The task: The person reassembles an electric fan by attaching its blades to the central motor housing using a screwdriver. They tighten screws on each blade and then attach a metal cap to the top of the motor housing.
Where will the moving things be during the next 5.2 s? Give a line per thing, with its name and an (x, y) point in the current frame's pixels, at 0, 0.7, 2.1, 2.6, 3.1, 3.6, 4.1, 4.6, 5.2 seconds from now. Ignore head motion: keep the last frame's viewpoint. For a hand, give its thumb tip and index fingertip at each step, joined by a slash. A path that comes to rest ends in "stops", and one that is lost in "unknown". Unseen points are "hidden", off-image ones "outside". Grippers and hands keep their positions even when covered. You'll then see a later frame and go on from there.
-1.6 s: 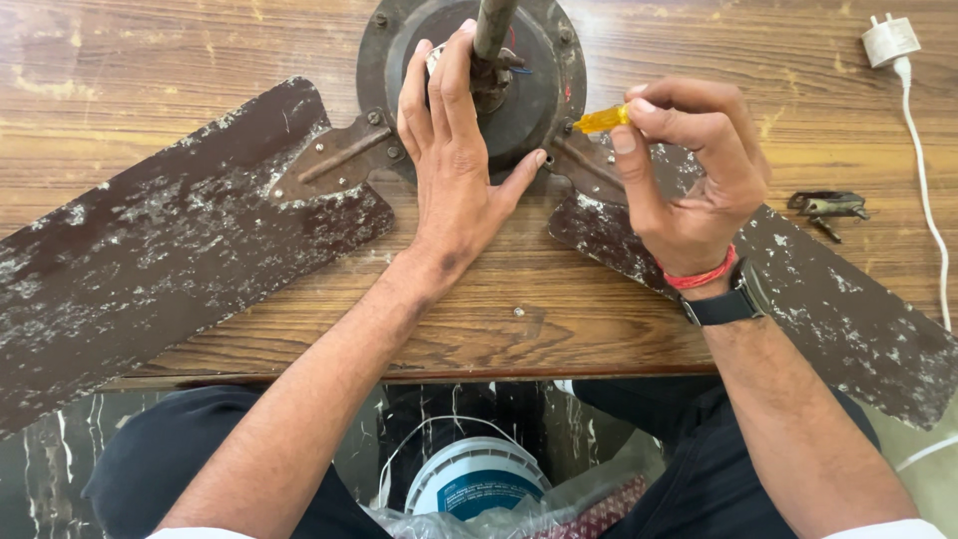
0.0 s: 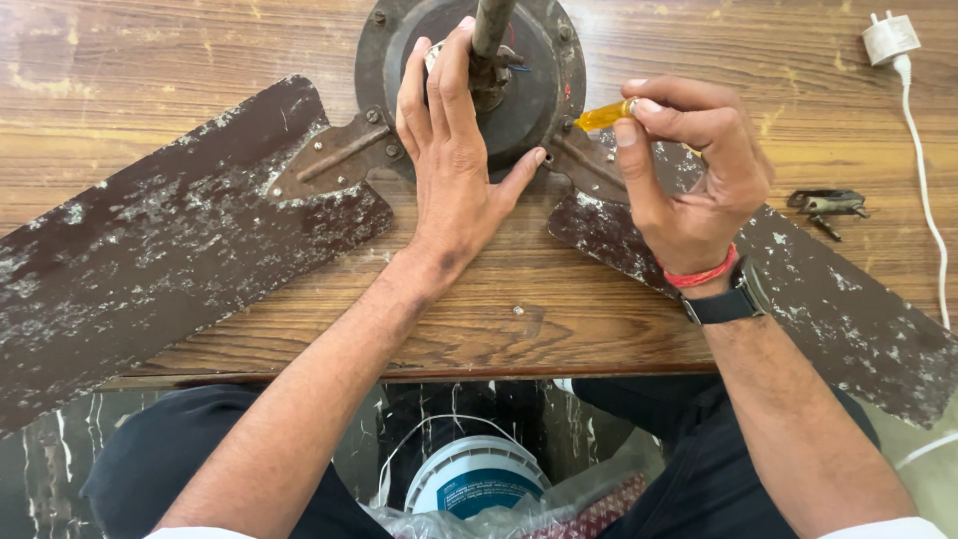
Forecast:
right hand: (625, 118)/(647, 119) (624, 122)/(652, 120) (618, 113)/(654, 114) (621, 114)/(653, 115) (625, 113)/(653, 110) (626, 113)/(651, 106) (616, 117)/(644, 110) (619, 115)/(644, 97) (612, 117)/(630, 82)

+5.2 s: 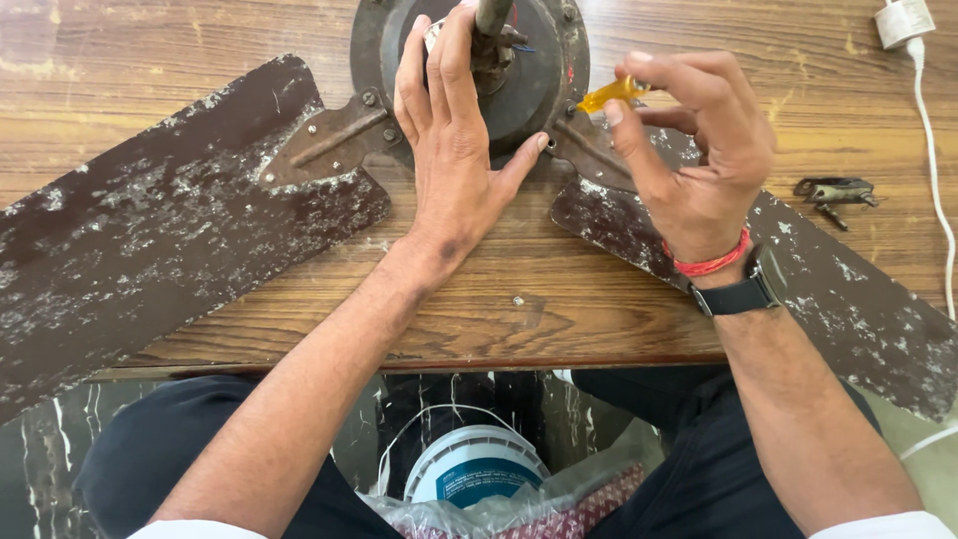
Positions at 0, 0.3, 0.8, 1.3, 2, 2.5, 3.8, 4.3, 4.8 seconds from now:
yellow screwdriver: (614, 94) (610, 99) (616, 98) (592, 255) (588, 241) (622, 158) (610, 169) (624, 162) (640, 121)
small metal screw: (518, 299) (518, 299) (518, 299) (518, 299) (524, 251) (559, 140) stops
right hand: (617, 100)/(636, 63) (601, 104)/(623, 65) (620, 102)/(641, 67) (563, 273)/(550, 265) (538, 261)/(527, 244) (570, 153)/(569, 121) (567, 152)/(557, 129) (575, 144)/(573, 128) (658, 111)/(666, 83)

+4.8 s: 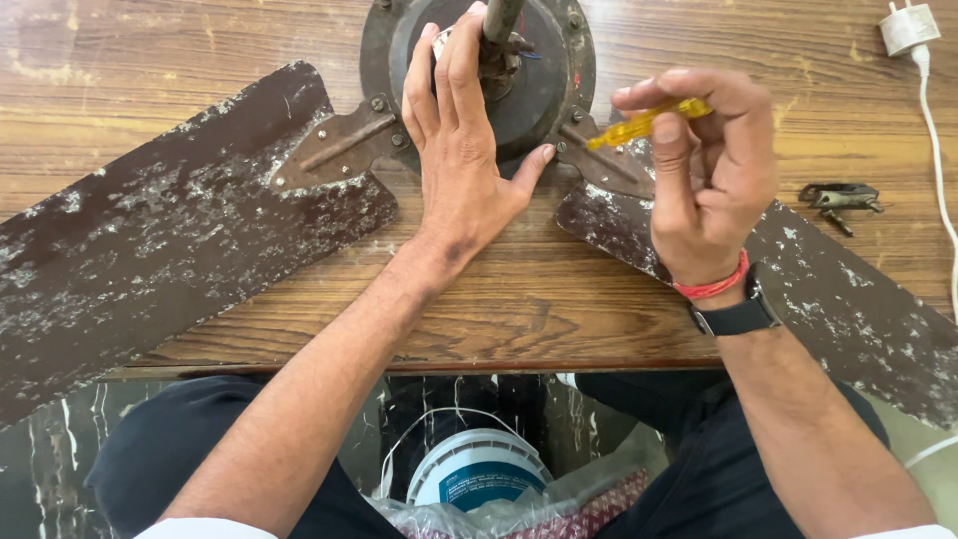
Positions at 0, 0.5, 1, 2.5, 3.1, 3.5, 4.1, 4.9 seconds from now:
yellow screwdriver: (645, 124) (619, 129) (610, 131) (603, 123) (599, 132) (598, 132) (603, 125) (605, 124)
right hand: (663, 115)/(671, 87) (623, 124)/(640, 108) (606, 125)/(626, 94) (608, 134)/(646, 111) (603, 136)/(643, 127) (602, 137)/(639, 130) (607, 133)/(647, 117) (614, 130)/(652, 109)

